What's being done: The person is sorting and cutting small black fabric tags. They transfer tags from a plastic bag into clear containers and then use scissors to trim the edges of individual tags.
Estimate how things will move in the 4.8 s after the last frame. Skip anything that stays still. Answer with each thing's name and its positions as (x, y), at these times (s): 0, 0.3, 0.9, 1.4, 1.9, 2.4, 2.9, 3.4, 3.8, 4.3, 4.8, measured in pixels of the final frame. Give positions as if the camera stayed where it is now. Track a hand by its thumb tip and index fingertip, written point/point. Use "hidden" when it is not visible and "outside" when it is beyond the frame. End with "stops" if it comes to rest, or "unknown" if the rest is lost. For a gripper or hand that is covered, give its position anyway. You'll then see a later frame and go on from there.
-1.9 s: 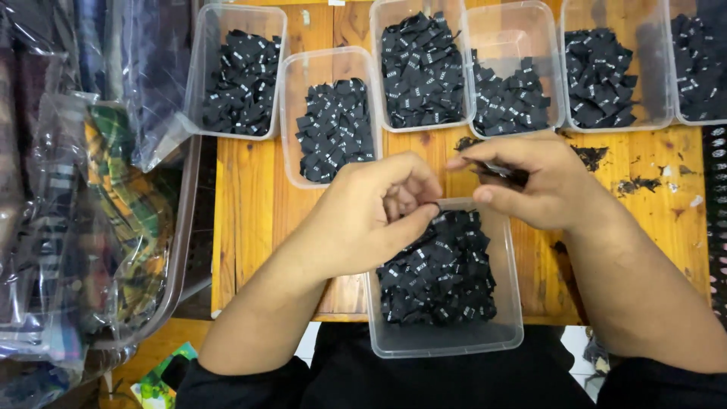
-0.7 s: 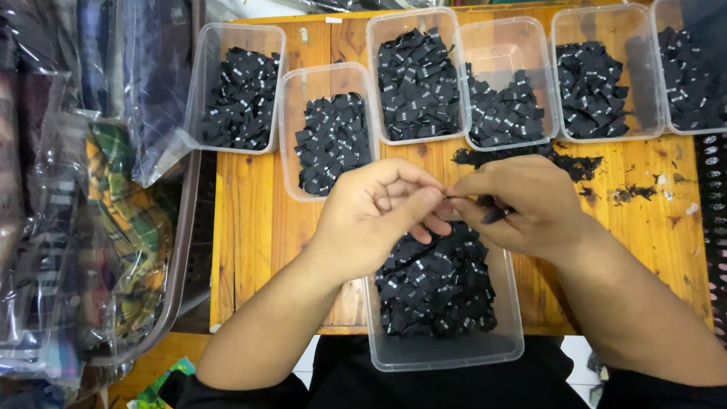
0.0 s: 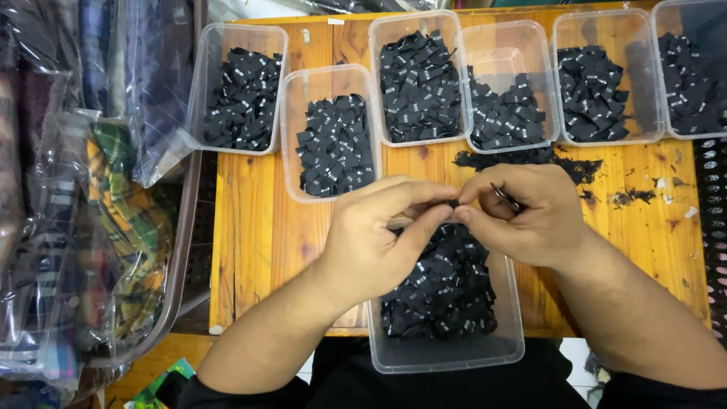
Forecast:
black thread snips: (507, 199) (498, 193) (462, 201) (460, 202) (460, 202) (460, 202) (459, 203) (459, 204) (458, 205) (466, 197) (481, 176)
small black fabric tag: (452, 204) (438, 188) (437, 193) (442, 194) (442, 195) (442, 195) (441, 197) (441, 197) (443, 198) (439, 192) (428, 181)
left hand: (447, 208)/(453, 190) (435, 198)/(443, 187) (433, 201)/(434, 194) (436, 202)/(439, 196) (437, 205)/(440, 198) (437, 205)/(440, 198) (437, 203)/(440, 197) (437, 204)/(441, 200) (439, 203)/(442, 199) (435, 203)/(437, 185) (424, 196)/(435, 193)
right hand: (457, 208)/(464, 204) (490, 204)/(452, 186) (468, 216)/(438, 200) (464, 213)/(439, 207) (463, 216)/(439, 207) (462, 215)/(439, 208) (461, 214)/(439, 207) (461, 215)/(442, 211) (460, 214)/(446, 212) (472, 207)/(451, 206) (487, 189)/(459, 188)

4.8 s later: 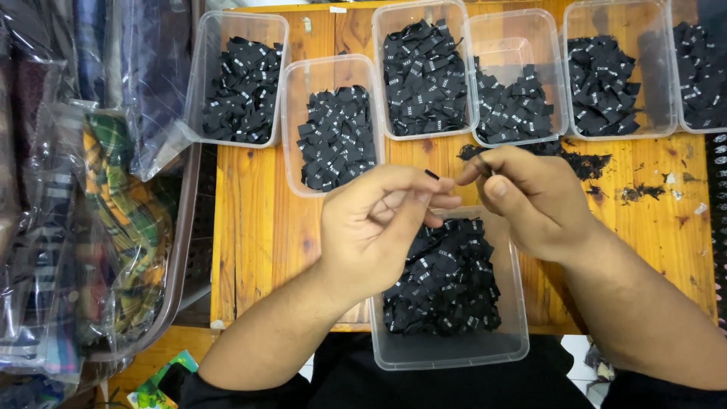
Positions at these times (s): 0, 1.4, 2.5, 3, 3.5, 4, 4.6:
black thread snips: (486, 169) (477, 186) (457, 201) (456, 201) (468, 199) (477, 167) (480, 171)
small black fabric tag: (432, 175) (442, 191) (436, 197) (435, 197) (439, 199) (338, 115) hidden
left hand: (428, 190)/(440, 187) (440, 201)/(424, 194) (434, 203)/(422, 196) (433, 202)/(422, 198) (437, 205)/(423, 198) (331, 121)/(334, 110) (367, 163)/(382, 162)
right hand: (493, 183)/(464, 182) (486, 199)/(460, 208) (459, 218)/(452, 215) (458, 216)/(462, 217) (474, 211)/(466, 219) (484, 181)/(483, 195) (471, 187)/(466, 162)

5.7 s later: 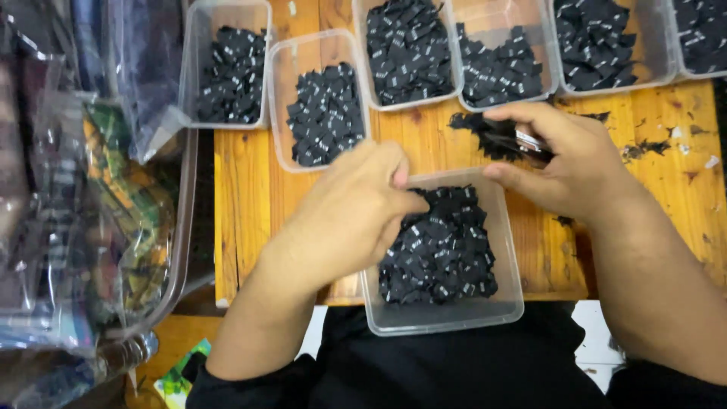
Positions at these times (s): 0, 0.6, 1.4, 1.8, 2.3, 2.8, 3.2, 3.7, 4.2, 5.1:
black thread snips: (520, 141) (503, 165) (492, 176) (500, 175) (525, 160) (667, 120) (723, 109) (493, 240) (469, 213) (458, 212)
large square clear container of black tags: (441, 252) (435, 261) (436, 261) (444, 259) (480, 246) (596, 209) (642, 205) (641, 190) stops
small bunch of black fabric tags: hidden hidden hidden (397, 218) (394, 198) (413, 181) (417, 180) (428, 194) (432, 221) (417, 214)
left hand: (412, 208)/(424, 213) (381, 221)/(416, 215) (388, 237)/(395, 230) (397, 227)/(397, 227) (398, 201)/(394, 196) (402, 186)/(398, 179) (407, 186)/(401, 180) (418, 203)/(412, 198) (434, 232)/(418, 202) (415, 219)/(429, 181)
right hand: (485, 173)/(491, 116) (472, 183)/(479, 178) (467, 187)/(467, 180) (480, 184)/(474, 178) (516, 167)/(499, 160) (648, 138)/(632, 125) (701, 127)/(689, 105) (456, 243)/(467, 199) (438, 221)/(441, 212) (432, 222)/(431, 190)

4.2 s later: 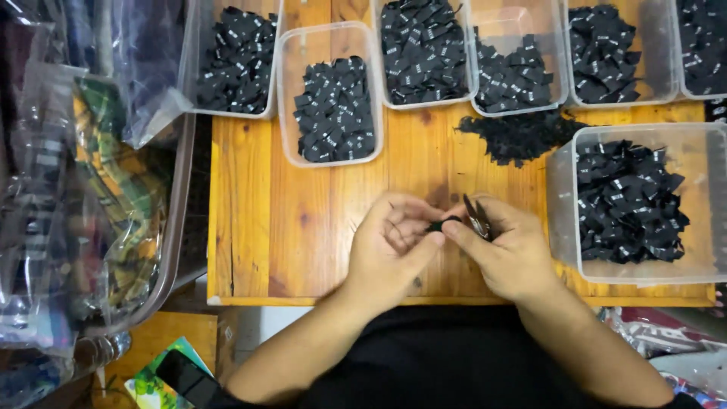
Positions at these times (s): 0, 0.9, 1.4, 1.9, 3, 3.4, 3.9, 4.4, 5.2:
black thread snips: (478, 219) (465, 218) (471, 216) (474, 213) (474, 208) (463, 211) (457, 222) stops
small black fabric tag: hidden hidden hidden hidden (437, 202) (430, 205) (438, 214) stops
small bunch of black fabric tags: (441, 225) (424, 218) (421, 214) (421, 212) (400, 223) (393, 224) (397, 229) stops
left hand: (443, 237)/(428, 205) (423, 223)/(437, 185) (424, 230)/(434, 179) (426, 223)/(431, 191) (433, 207)/(430, 200) (429, 207)/(432, 199) (439, 213)/(438, 204) (440, 214)/(440, 209) (441, 218)/(442, 212)
right hand: (446, 226)/(449, 217) (439, 226)/(439, 194) (438, 214)/(443, 199) (444, 215)/(444, 203) (454, 209)/(449, 196) (467, 221)/(452, 218) (458, 226)/(443, 228) (460, 228)/(448, 238) (459, 228)/(452, 242)

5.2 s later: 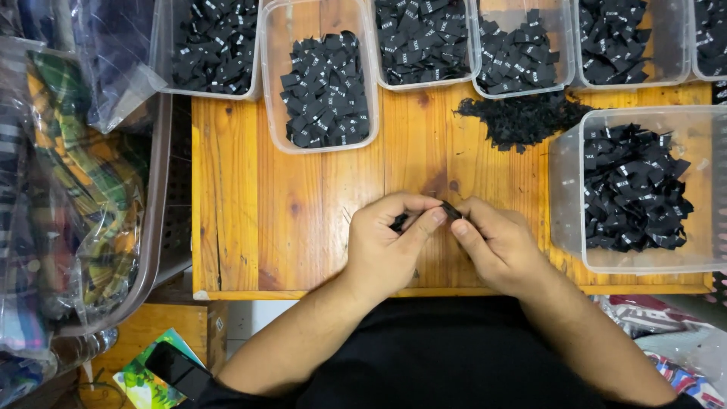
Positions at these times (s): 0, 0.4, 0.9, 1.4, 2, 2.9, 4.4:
black thread snips: (454, 212) (454, 213) (464, 201) (470, 217) (489, 202) (476, 200) (453, 210)
left hand: (441, 207)/(441, 201) (440, 207)/(440, 203) (442, 209)/(441, 201) (435, 202)/(434, 188) (429, 211)/(425, 203) (433, 203)/(432, 196) (431, 200)/(429, 192)
right hand: (459, 217)/(450, 232) (457, 216)/(452, 233) (470, 210)/(455, 225) (440, 227)/(439, 217) (453, 207)/(452, 202) (470, 209)/(450, 212) (459, 213)/(441, 239)

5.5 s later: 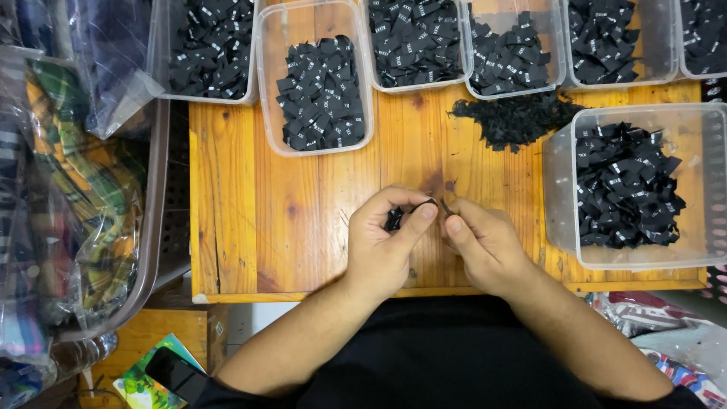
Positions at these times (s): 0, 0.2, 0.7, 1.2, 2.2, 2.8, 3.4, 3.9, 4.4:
black thread snips: (448, 210) (447, 213) (452, 206) (464, 199) (463, 198) (494, 217) (472, 224) (503, 192) (497, 200)
small bunch of black fabric tags: (393, 218) (395, 221) (389, 224) hidden hidden hidden (418, 214) (417, 214) (407, 218)
small black fabric tag: hidden hidden hidden hidden hidden hidden hidden (459, 195) (444, 202)
left hand: (433, 202)/(428, 195) (439, 209)/(435, 204) (438, 210)/(436, 199) (335, 129)/(330, 116) (389, 97)/(385, 97) (445, 166)/(470, 165) (390, 184)/(437, 163) (446, 205)/(451, 187) (441, 205)/(443, 197)
right hand: (452, 214)/(437, 240) (450, 216)/(438, 243) (459, 213)/(444, 242) (469, 209)/(448, 232) (469, 212)/(445, 229) (473, 231)/(467, 203) (435, 218)/(440, 194) (466, 196)/(465, 193) (459, 200)/(461, 193)

